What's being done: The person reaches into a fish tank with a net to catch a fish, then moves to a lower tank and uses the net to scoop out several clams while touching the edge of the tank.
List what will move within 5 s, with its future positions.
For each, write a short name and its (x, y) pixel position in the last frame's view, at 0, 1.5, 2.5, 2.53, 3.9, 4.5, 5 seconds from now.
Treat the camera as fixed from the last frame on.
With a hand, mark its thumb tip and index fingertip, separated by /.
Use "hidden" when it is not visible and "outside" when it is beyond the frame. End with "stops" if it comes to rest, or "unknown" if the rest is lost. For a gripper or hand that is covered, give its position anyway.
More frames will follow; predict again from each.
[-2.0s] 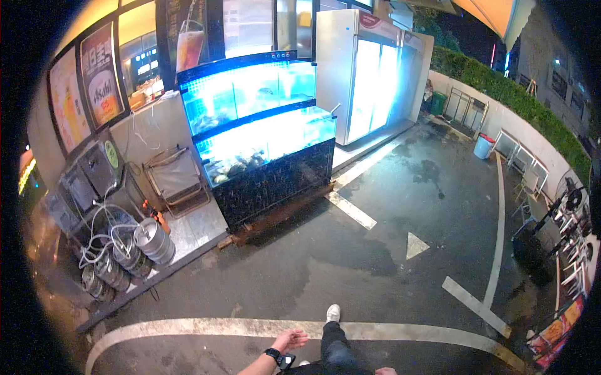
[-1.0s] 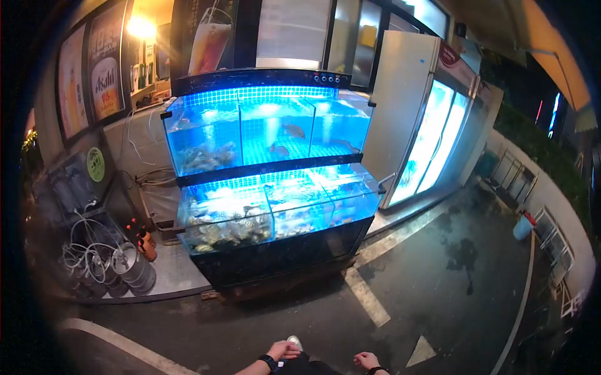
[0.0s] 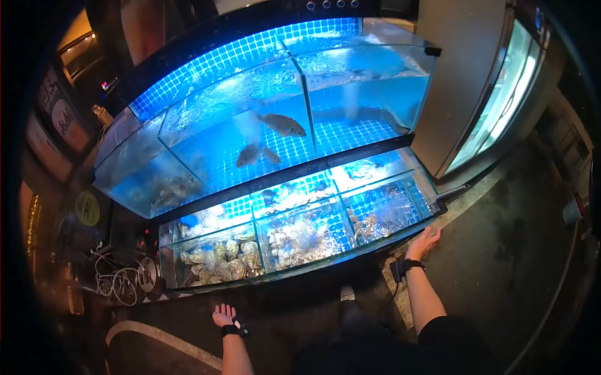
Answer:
left hand: (213, 310)/(215, 306) (201, 287)/(210, 294) stops
right hand: (429, 227)/(439, 228) (422, 207)/(437, 219) (421, 212)/(439, 218) stops

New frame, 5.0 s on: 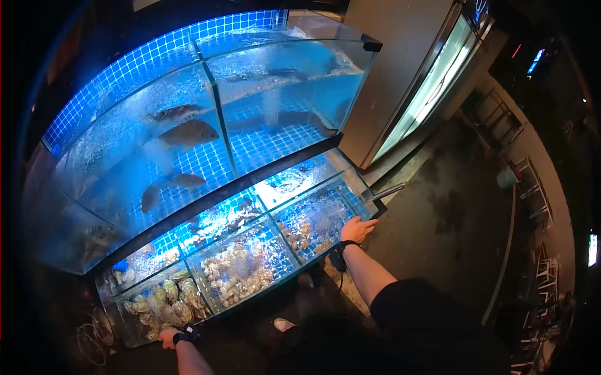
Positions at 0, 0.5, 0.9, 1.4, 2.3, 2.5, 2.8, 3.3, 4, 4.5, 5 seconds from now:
metal wire skimmer net: (374, 197) (372, 198) (371, 197) (362, 186) (305, 16) (283, 16) (270, 26) (251, 43) (243, 54) (242, 59) (238, 60)
right hand: (359, 218)/(379, 221) (390, 197)/(387, 187) (393, 195)/(395, 190) (411, 192)/(409, 180) (339, 5)/outside (305, 0)/outside (276, 7)/outside (252, 18)/(247, 18) (237, 30)/(236, 31) (242, 39)/(235, 30) (237, 41)/(235, 32)

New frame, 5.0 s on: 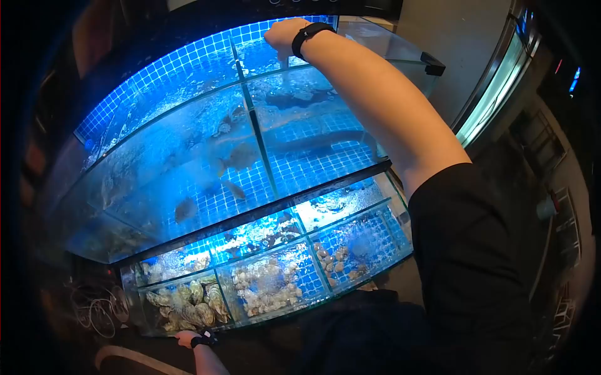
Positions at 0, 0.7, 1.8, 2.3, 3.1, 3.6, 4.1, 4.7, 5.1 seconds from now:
metal wire skimmer net: (285, 71) (275, 68) (280, 73) (283, 79) (281, 85) (281, 83) (280, 78) (284, 79) (281, 83)
right hand: (282, 52)/(279, 41) (276, 37)/(271, 35) (270, 58)/(278, 49) (272, 53)/(280, 52) (272, 50)/(277, 47) (273, 49)/(279, 47) (275, 40)/(280, 39) (281, 38)/(281, 34) (272, 49)/(276, 44)

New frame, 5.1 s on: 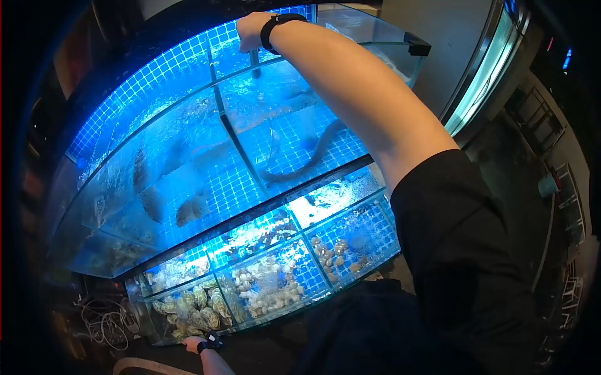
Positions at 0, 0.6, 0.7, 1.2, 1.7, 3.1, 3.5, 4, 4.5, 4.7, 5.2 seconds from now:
metal wire skimmer net: (257, 81) (252, 73) (251, 71) (238, 54) (232, 20) (109, 171) (120, 167) (126, 171) (131, 174) (132, 175) (131, 179)
right hand: (244, 47)/(248, 41) (238, 41)/(244, 31) (242, 32)/(245, 25) (232, 30)/(238, 22) outside (89, 139)/(88, 126) (103, 139)/(102, 128) (110, 143)/(111, 136) (116, 145)/(118, 139) (116, 148)/(120, 139) (114, 150)/(118, 140)

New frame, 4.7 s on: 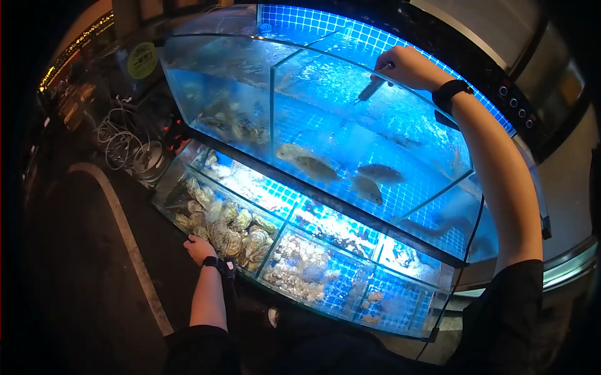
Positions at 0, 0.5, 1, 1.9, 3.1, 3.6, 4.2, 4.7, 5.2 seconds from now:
right hand: (375, 74)/(379, 72) (375, 74)/(380, 72) (374, 73)/(378, 71) (376, 70)/(377, 69) (369, 73)/(372, 70) (367, 67)/(370, 66) (365, 63)/(369, 64) (366, 60)/(370, 62) (368, 57)/(372, 61)

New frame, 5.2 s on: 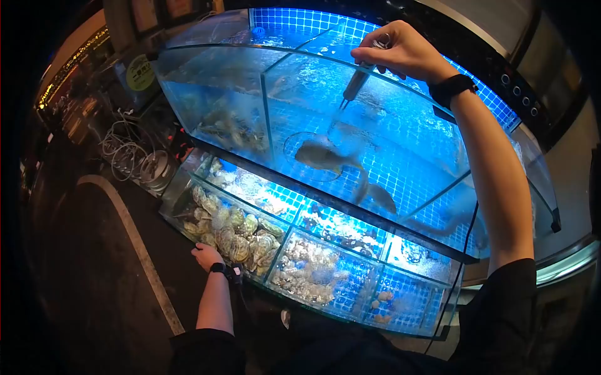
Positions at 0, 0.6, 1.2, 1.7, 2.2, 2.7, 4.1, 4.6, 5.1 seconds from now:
metal wire skimmer net: (343, 106) (343, 103) (349, 103) (349, 104) (351, 104) (351, 104) (359, 83) (370, 45) outside
right hand: (357, 56)/(362, 59) (355, 54)/(360, 56) (357, 50)/(361, 54) (357, 48)/(362, 55) (356, 47)/(364, 56) (357, 47)/(364, 55) (364, 35)/(374, 34) (393, 14)/(409, 17) (440, 7)/(455, 9)

